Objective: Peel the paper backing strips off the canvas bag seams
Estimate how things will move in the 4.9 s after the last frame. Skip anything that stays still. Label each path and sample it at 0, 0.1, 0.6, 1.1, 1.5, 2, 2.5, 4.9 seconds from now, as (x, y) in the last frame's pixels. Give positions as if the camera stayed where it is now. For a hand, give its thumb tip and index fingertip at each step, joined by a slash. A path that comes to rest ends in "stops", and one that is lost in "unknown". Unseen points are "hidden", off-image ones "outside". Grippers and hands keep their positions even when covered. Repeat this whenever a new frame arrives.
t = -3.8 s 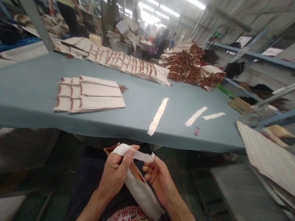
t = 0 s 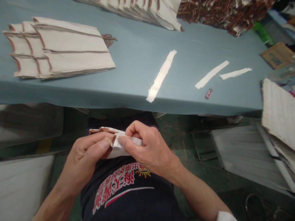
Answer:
cream canvas bag with brown lining: (110, 141) (111, 139) (109, 134) (102, 136) (101, 138) (103, 142) (107, 146) (112, 154)
white paper strip: (125, 142) (126, 141) (127, 141) (123, 146) (116, 146) (115, 152) (131, 163) (126, 181)
left hand: (112, 140)/(114, 149) (116, 142)/(116, 148) (117, 140)/(124, 144) (113, 146)/(122, 151) (109, 143)/(116, 147) (114, 144)/(113, 152) (109, 140)/(114, 146) (101, 161)/(111, 161)
right hand: (119, 139)/(128, 143) (119, 138)/(128, 142) (121, 137)/(131, 142) (120, 139)/(128, 146) (115, 137)/(123, 145) (114, 140)/(122, 150) (148, 164)/(147, 170) (126, 156)/(121, 163)

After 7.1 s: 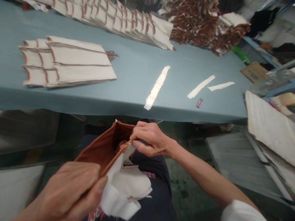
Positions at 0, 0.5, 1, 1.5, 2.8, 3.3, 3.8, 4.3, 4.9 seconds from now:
cream canvas bag with brown lining: (118, 169) (124, 165) (121, 150) (125, 163) (124, 168) (118, 168) (115, 169) (114, 169) (117, 169)
right hand: (134, 141)/(133, 145) (135, 136)/(141, 148) (137, 134)/(131, 140) (131, 145)/(138, 139) (120, 135)/(127, 134) (117, 139)/(127, 135) (111, 141)/(125, 138) (114, 138)/(119, 138) (117, 137)/(118, 142)

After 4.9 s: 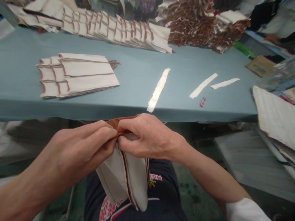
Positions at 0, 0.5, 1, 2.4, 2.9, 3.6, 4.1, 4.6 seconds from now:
cream canvas bag with brown lining: (124, 169) (132, 165) (132, 163) (131, 171) (125, 177) (132, 165) (158, 167) (154, 168)
right hand: (123, 139)/(124, 144) (122, 135)/(129, 142) (132, 140)/(133, 148) (111, 163)/(137, 156) (134, 153)/(143, 141) (146, 154)/(156, 133) (147, 165)/(160, 140) (143, 148)/(152, 143)

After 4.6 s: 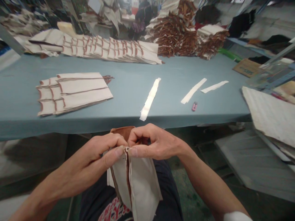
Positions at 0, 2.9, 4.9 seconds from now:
cream canvas bag with brown lining: (135, 179) (104, 195) (122, 183)
left hand: (124, 146)/(120, 164) (87, 162)/(86, 178) (103, 153)/(109, 159)
right hand: (123, 160)/(135, 153) (99, 169)/(108, 164) (117, 161)/(121, 160)

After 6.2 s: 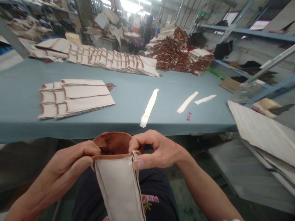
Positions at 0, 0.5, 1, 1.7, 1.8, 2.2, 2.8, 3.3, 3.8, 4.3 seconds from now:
cream canvas bag with brown lining: (119, 179) (126, 186) (127, 183) (125, 180) (124, 180) (122, 181) (122, 181) (126, 186) (129, 184) (130, 182)
left hand: (91, 152)/(96, 165) (119, 155)/(119, 167) (120, 152)/(119, 172) (124, 154)/(121, 171) (123, 153)/(119, 170) (119, 147)/(109, 167) (122, 152)/(115, 169) (123, 148)/(110, 170) (122, 150)/(118, 170) (121, 151)/(116, 169)
right hand: (125, 186)/(135, 161) (120, 178)/(129, 158) (126, 160)/(130, 154) (123, 161)/(132, 156) (122, 162)/(131, 155) (121, 161)/(128, 157) (119, 164)/(129, 156) (122, 164)/(131, 159) (121, 166)/(132, 156) (119, 163)/(129, 156)

